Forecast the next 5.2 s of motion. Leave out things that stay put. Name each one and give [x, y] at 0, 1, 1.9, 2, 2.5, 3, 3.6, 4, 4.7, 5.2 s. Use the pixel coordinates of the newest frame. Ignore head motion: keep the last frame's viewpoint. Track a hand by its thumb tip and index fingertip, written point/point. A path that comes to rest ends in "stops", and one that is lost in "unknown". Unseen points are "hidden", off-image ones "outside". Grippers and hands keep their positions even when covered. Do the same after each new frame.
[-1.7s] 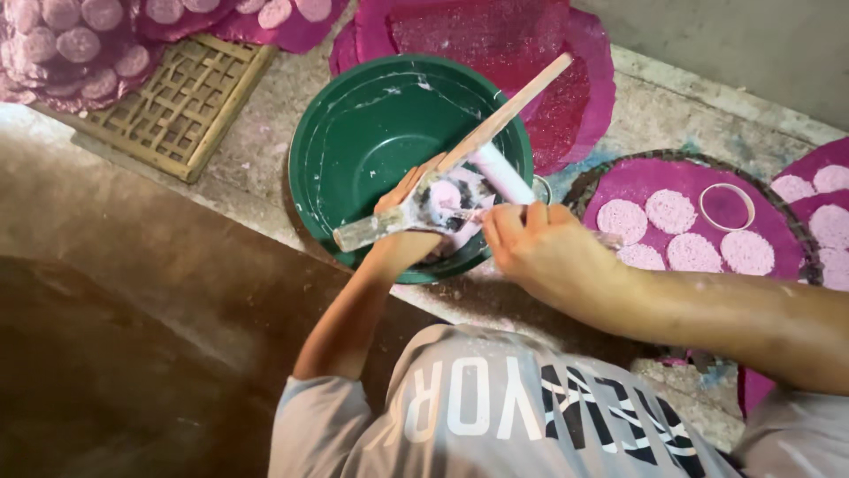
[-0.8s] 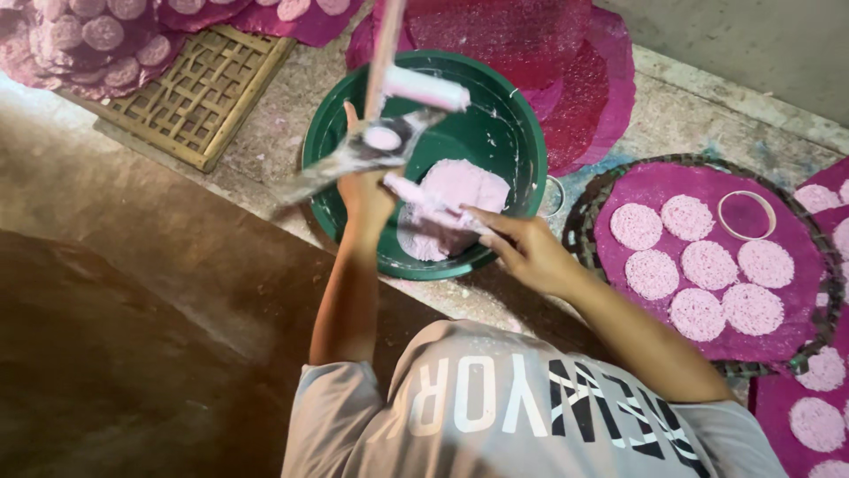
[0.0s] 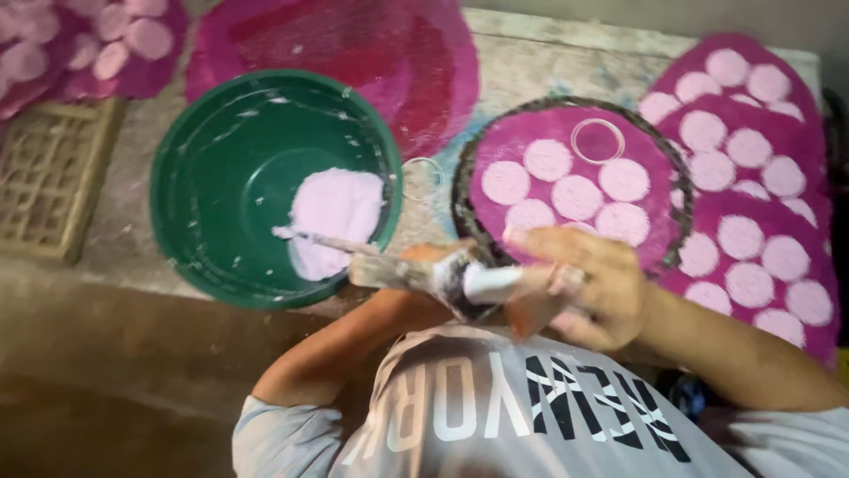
wooden dough press with brass barrel: [471, 281] [690, 277] [571, 254] [569, 261] [554, 187] [557, 187] [540, 192] [546, 183] [636, 174] [705, 208]
white ring mold: [597, 141] [597, 141] [597, 141] [597, 141] [597, 141] [597, 141] [597, 141] [597, 141] [525, 214] [527, 198]
pink mesh sheet with dough rounds: [574, 194] [566, 211] [589, 223] stops
round dark woven bamboo tray: [572, 197] [560, 215] [582, 233] stops
left hand: [470, 301]/[494, 266] [499, 142]/[502, 129] [495, 163]/[535, 147] [495, 153]/[551, 135] [469, 132]/[479, 128] [480, 137]/[489, 135] [470, 133]/[477, 131] [470, 122]/[481, 122] [493, 207]/[494, 182] [529, 229]/[515, 156]
right hand: [555, 302]/[539, 248] [672, 353]/[661, 317] [646, 282]/[593, 286] [629, 276]/[587, 295] [598, 197]/[590, 249] [590, 197]/[602, 241] [576, 199]/[578, 242] [578, 192]/[582, 232] [670, 229]/[620, 217] [725, 262]/[669, 233]

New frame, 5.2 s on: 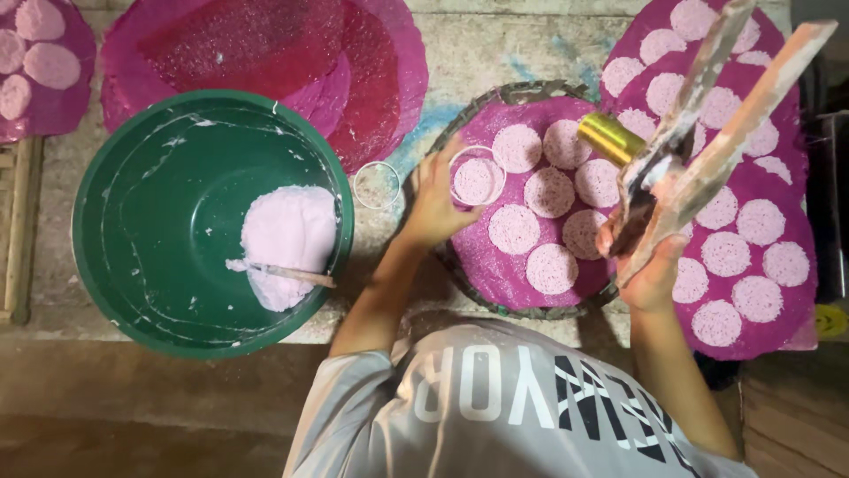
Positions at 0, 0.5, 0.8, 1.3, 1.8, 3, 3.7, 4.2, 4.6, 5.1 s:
wooden dough press with brass barrel: [659, 179] [357, 95] [351, 127] [345, 119] stops
white ring mold: [476, 177] [393, 280] [404, 292] [398, 290] stops
pink mesh sheet with dough rounds: [547, 197] [547, 197] [547, 197] [547, 197] [547, 207] [709, 60] [690, 56] stops
round dark woven bamboo tray: [544, 202] [544, 202] [544, 202] [544, 202] [544, 202] [544, 202] [533, 177] [520, 182] [505, 199] [505, 199]
left hand: [482, 212]/[453, 136] [412, 303]/[377, 254] [429, 304]/[406, 262] [465, 226]/[453, 213] [458, 216]/[452, 215] [658, 11]/outside [441, 241]/[429, 228] [424, 258]/[404, 237] [434, 295]/[418, 266] [216, 325]/[217, 286]
right hand: [682, 239]/[626, 204] [376, 140]/[399, 112] [380, 167]/[391, 139] [659, 205]/[668, 195] [645, 212]/[661, 207] outside [620, 207]/[620, 179] [617, 211]/[607, 198] [635, 186]/[674, 162] [331, 62]/[341, 64]

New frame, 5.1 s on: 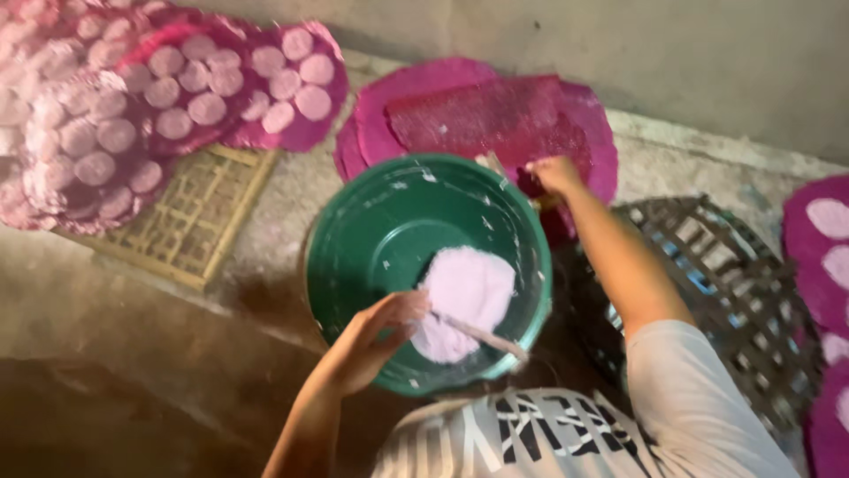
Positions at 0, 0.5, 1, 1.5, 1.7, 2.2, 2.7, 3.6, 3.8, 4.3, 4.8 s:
wooden dough press with brass barrel: [520, 193] [520, 193] [520, 193] [520, 193] [520, 193] [520, 193] [520, 193] [739, 230] [713, 286] [682, 301] [684, 291]
white ring mold: [516, 370] [516, 370] [516, 370] [516, 370] [516, 370] [516, 370] [517, 376] [627, 325] stops
stack of round pink mesh sheets: [511, 143] [488, 126] [522, 77] [742, 165] [684, 266] [664, 287] [689, 290] stops
folded red mesh sheet: [471, 117] [457, 113] [436, 69] [562, 157] stops
left hand: [415, 330]/[427, 297] [393, 304]/[402, 275] [391, 308]/[398, 277] [542, 352]/[558, 326] [555, 360]/[560, 334] [546, 350]/[532, 326] [490, 367]/[485, 359] [610, 304]/[601, 288] [609, 245]/[637, 233] [559, 232]/[590, 248] [577, 228]/[598, 245]
right hand: [524, 165]/[527, 168] [493, 144]/[498, 135] [524, 62]/[542, 39] outside [781, 292]/[812, 282] [742, 373]/[772, 347] [554, 251]/[556, 221] [749, 217]/[710, 236] [763, 316]/[731, 348] [707, 315]/[725, 371] [710, 305]/[724, 346]

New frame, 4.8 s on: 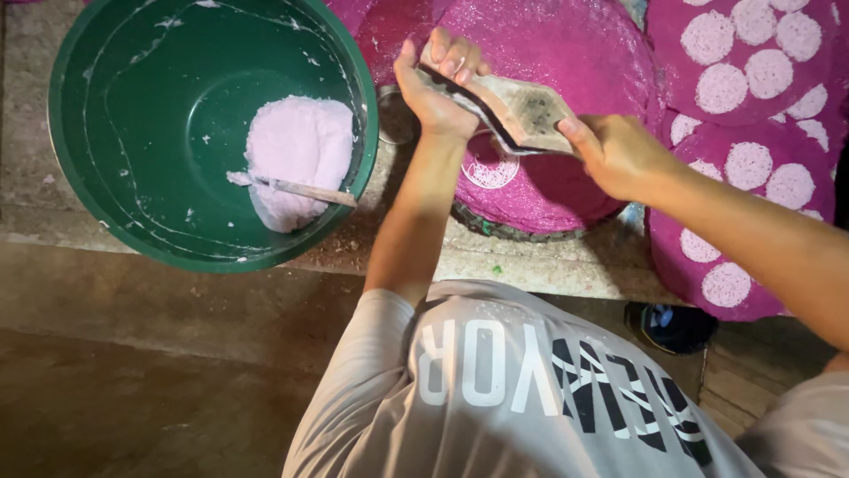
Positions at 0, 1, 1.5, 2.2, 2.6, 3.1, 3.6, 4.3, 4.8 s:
wooden dough press with brass barrel: [527, 116] [522, 110] [558, 89] [694, 145] [732, 145] [649, 247] outside [111, 296] [110, 263]
dough-covered spatula: [293, 189] [293, 189] [293, 189] [293, 189] [293, 189] [293, 189] [293, 189] [332, 109] hidden
white ring mold: [490, 161] [490, 161] [483, 157] [480, 149] [486, 82] stops
left hand: [405, 43]/[434, 64] [405, 29]/[438, 49] [433, 122]/[440, 104] [494, 184]/[443, 104] [559, 169]/[547, 46] [566, 308]/[596, 249] [342, 398]/[351, 362] [194, 304]/[218, 283] [195, 285]/[203, 258]
right hand: [564, 121]/[581, 162] [566, 113]/[577, 150] [600, 114]/[579, 142] [695, 186]/[638, 181] [712, 185]/[640, 218] [638, 269]/[560, 260] outside/[374, 389] [216, 181]/[171, 168] [209, 297]/[136, 321]

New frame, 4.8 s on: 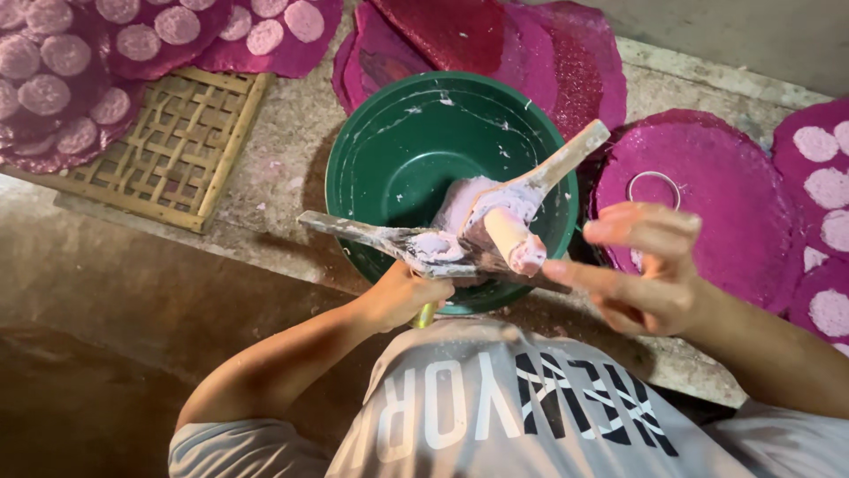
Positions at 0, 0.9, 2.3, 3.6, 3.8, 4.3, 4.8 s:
wooden dough press with brass barrel: [451, 246] [456, 235] [371, 235] [413, 216] [418, 240] [415, 226] [436, 219]
dough-covered spatula: hidden hidden [505, 239] [508, 190] [529, 228] [524, 231] [511, 220]
left hand: [449, 288]/[460, 269] [449, 277]/[461, 262] [397, 226]/[364, 201] [438, 219]/[428, 186] [445, 249]/[445, 210] [437, 226]/[422, 178] [465, 240]/[461, 190]
right hand: [574, 269]/[550, 266] [611, 247]/[581, 239] [520, 249]/[485, 234] [484, 224]/[484, 214] [501, 257]/[490, 245] [508, 254]/[503, 243] [484, 240]/[483, 229]

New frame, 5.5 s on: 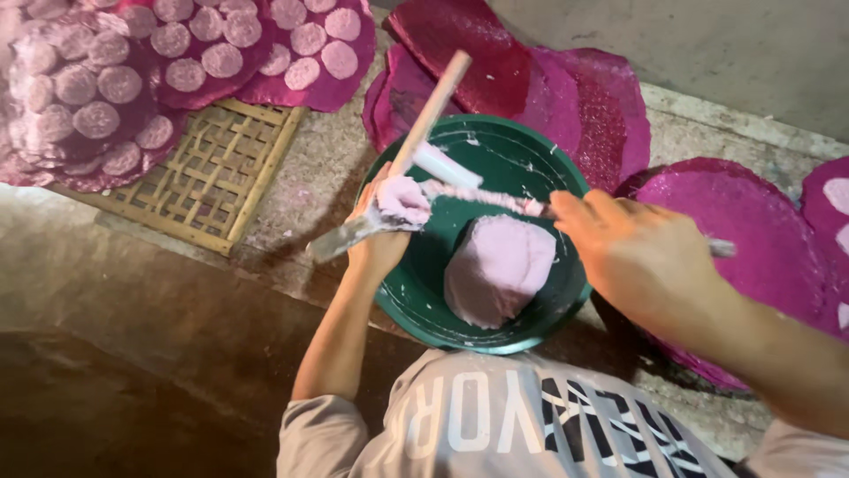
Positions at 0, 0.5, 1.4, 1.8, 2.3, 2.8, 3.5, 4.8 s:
wooden dough press with brass barrel: [398, 202] [417, 185] [575, 293] [711, 394] [760, 348] outside [725, 349] [683, 279]
dough-covered spatula: [547, 210] [504, 224] [484, 269] [477, 286] stops
left hand: [428, 210]/[423, 197] [436, 178]/[410, 139] [560, 330]/[572, 294] [696, 408]/[698, 379] [673, 306]/[676, 264] [613, 296]/[617, 265] [652, 249]/[698, 235] [592, 211]/[605, 214]
right hand: [556, 238]/[548, 210] [518, 241]/[500, 207] [723, 283]/[724, 191] [759, 425]/[804, 383] [802, 451]/[750, 391] [835, 440]/[807, 394] [799, 374]/[731, 392] [729, 303]/[717, 333]

